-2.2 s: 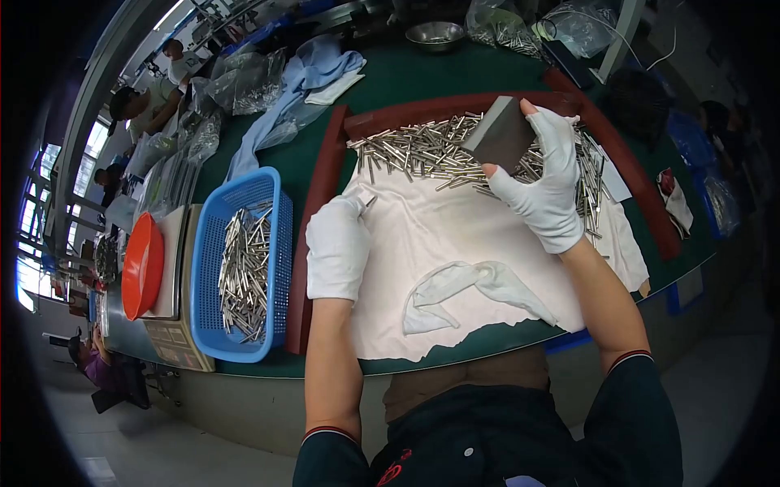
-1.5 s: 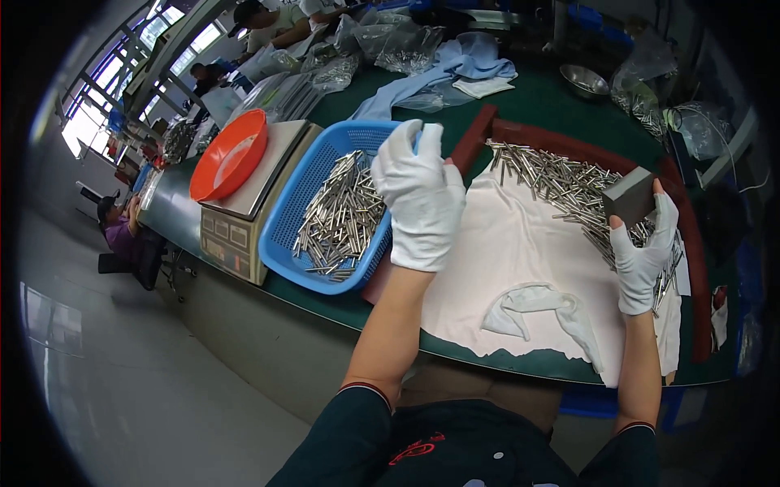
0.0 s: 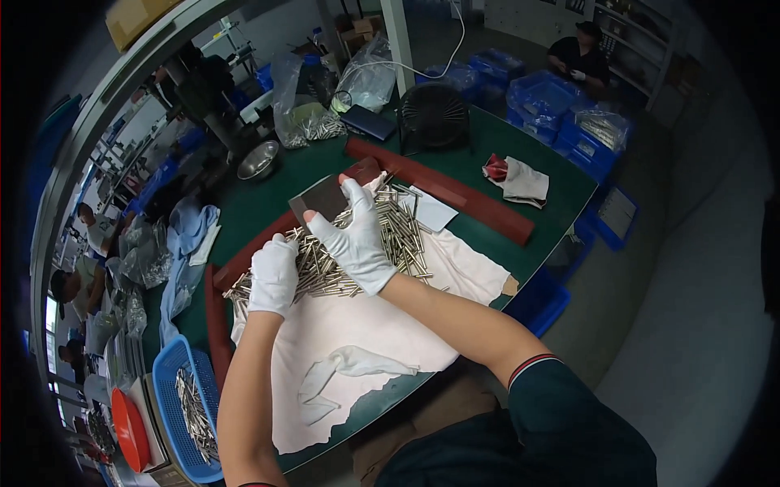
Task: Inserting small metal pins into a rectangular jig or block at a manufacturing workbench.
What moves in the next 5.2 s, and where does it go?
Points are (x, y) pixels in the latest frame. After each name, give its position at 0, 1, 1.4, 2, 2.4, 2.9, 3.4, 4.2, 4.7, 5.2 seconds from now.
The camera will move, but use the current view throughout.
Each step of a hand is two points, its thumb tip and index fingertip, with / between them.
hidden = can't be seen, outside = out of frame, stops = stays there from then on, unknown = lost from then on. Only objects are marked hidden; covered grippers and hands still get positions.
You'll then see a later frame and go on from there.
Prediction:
gray rectangular block: (318, 202) (280, 288) (277, 303) (281, 306) (277, 308) (273, 310) (273, 313) (271, 308) (263, 315) (253, 318)
left hand: (285, 258)/(287, 252) (259, 343)/(268, 309) (263, 343)/(272, 310) (258, 347)/(276, 314) (259, 352)/(273, 316) (259, 355)/(270, 316) (269, 353)/(278, 321) (263, 352)/(267, 314) (267, 355)/(272, 316) (252, 353)/(273, 312)
right hand: (300, 218)/(338, 179) (292, 319)/(275, 255) (297, 329)/(264, 275) (299, 332)/(267, 279) (294, 341)/(265, 281) (288, 343)/(262, 282) (287, 346)/(261, 282) (290, 333)/(257, 277) (282, 344)/(251, 288) (276, 344)/(240, 291)

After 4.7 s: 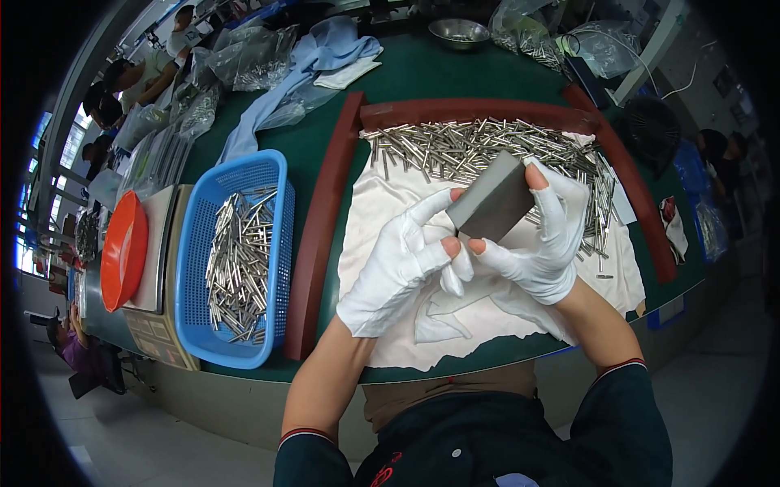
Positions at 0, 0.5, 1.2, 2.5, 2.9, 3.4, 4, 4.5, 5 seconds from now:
gray rectangular block: (491, 198) (493, 196) (507, 195) (512, 197) (491, 200) (491, 204) (504, 193) (485, 201) (516, 188)
small metal pin: (457, 222) (464, 224) (453, 208) (458, 215) (465, 226) (463, 228) (457, 215) (450, 210) (442, 206)
left hand: (457, 247)/(455, 197) (470, 240)/(465, 194) (455, 242)/(442, 185) (459, 248)/(450, 190) (465, 251)/(455, 194) (469, 253)/(464, 200) (456, 245)/(446, 190) (473, 255)/(463, 202) (442, 233)/(432, 180)
right hand: (469, 240)/(526, 163) (469, 238)/(543, 162) (481, 238)/(544, 164) (485, 241)/(536, 162) (471, 244)/(518, 162) (473, 248)/(518, 167) (483, 234)/(533, 157) (469, 246)/(516, 163) (496, 225)/(539, 150)

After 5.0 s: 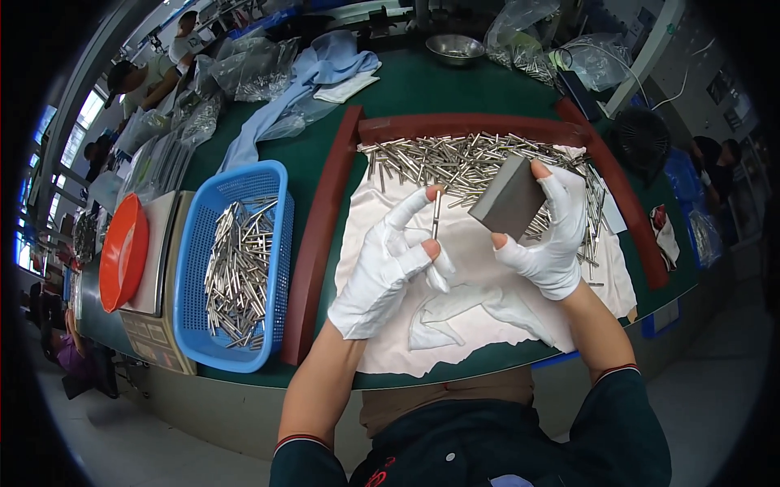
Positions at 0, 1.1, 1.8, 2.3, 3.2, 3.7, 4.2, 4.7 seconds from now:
gray rectangular block: (507, 198) (476, 209) (476, 212) (479, 212) (486, 210) (476, 210) (502, 199) (503, 199)
small metal pin: (436, 215) hidden hidden hidden (446, 221) (447, 231) (469, 232) hidden
left hand: (436, 241)/(427, 191) (445, 246)/(443, 220) (452, 251)/(437, 217) (457, 256)/(443, 210) (443, 246)/(443, 200) (442, 247)/(452, 213) (469, 258)/(488, 217) (467, 248)/(479, 224)
right hand: (488, 234)/(530, 161) (450, 246)/(497, 172) (454, 251)/(498, 174) (453, 249)/(498, 173) (471, 247)/(507, 171) (458, 246)/(499, 168) (488, 229)/(526, 166) (485, 228)/(525, 165)

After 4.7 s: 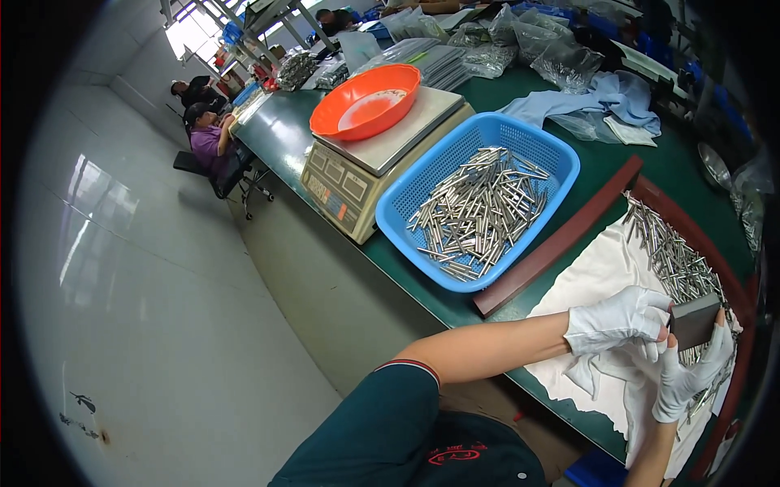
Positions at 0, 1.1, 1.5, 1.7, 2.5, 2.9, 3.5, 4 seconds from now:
small metal pin: hidden (670, 310) (663, 308) (661, 309) (658, 291) (661, 304) (654, 321) (652, 322)
left hand: (662, 336)/(673, 325) (661, 329)/(670, 298) (661, 331)/(665, 288) (658, 331)/(662, 291) (652, 313)/(659, 270) (659, 329)/(660, 280) (649, 339)/(659, 306) (645, 345)/(658, 303)

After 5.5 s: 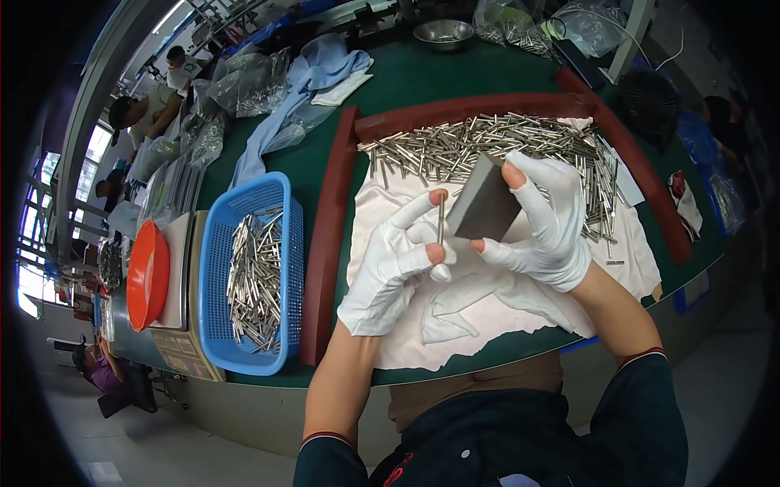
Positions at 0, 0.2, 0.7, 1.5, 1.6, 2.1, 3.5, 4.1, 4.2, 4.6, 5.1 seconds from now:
gray rectangular block: (484, 200) (498, 180) (482, 195) (497, 179) (489, 188) (468, 201) (513, 152) (512, 150) (514, 149) (511, 152) (503, 157)
small metal pin: (441, 219) (433, 212) (436, 215) (442, 221) (439, 220) hidden (422, 283) (374, 234) (383, 230) (374, 243) (372, 242)
left hand: (452, 252)/(441, 197) (438, 247)/(422, 189) (435, 249)/(428, 191) (438, 253)/(442, 201) (434, 251)/(437, 197) (452, 262)/(450, 212) (405, 299)/(398, 297) (364, 249)/(353, 248) (375, 259)/(372, 254) (366, 267)/(376, 264) (364, 270)/(372, 265)
right hand: (471, 240)/(496, 163) (483, 223)/(517, 143) (473, 236)/(494, 153) (479, 224)/(515, 140) (476, 231)/(506, 147) (462, 242)/(480, 160) (490, 181)/(528, 123) (490, 176)/(525, 120) (492, 178)/(529, 122) (492, 179)/(526, 124) (487, 182)/(515, 129)

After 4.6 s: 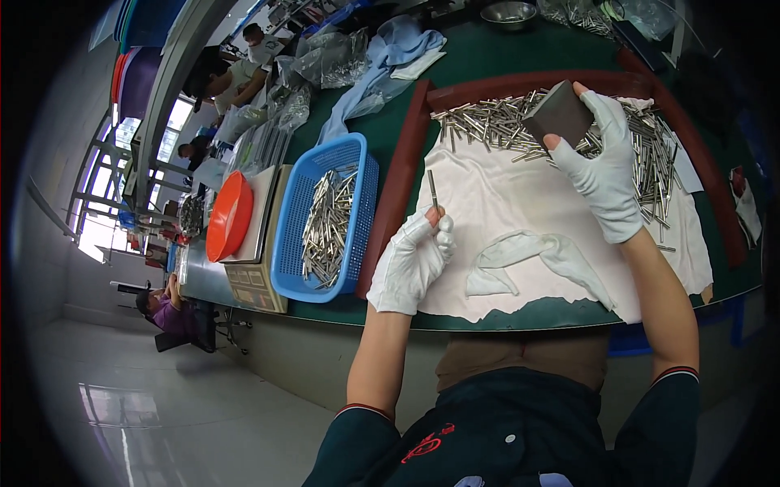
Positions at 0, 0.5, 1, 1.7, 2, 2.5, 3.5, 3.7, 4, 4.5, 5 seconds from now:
gray rectangular block: (558, 116) (554, 121) (555, 127) (514, 163) (513, 164) (510, 169) (515, 168) (513, 171) (539, 134) (514, 164) (510, 173)
small metal pin: (433, 191) (433, 193) (411, 204) (477, 182) (483, 185) stops
left hand: (424, 212)/(434, 211) (424, 217)/(432, 214) (401, 230)/(418, 228) (465, 206)/(475, 204) (474, 211)/(480, 210) (474, 206)/(486, 215) (482, 204)/(494, 215) (481, 205)/(494, 212) (480, 210)/(493, 214) (477, 212)/(492, 214) (488, 211)/(490, 219)
right hand: (541, 140)/(572, 89) (539, 145)/(564, 95) (539, 152)/(561, 97) (509, 202)/(521, 125) (512, 199)/(519, 122) (510, 205)/(514, 127) (517, 207)/(516, 130) (516, 209)/(518, 133) (532, 173)/(556, 97) (512, 205)/(517, 126) (515, 212)/(509, 138)

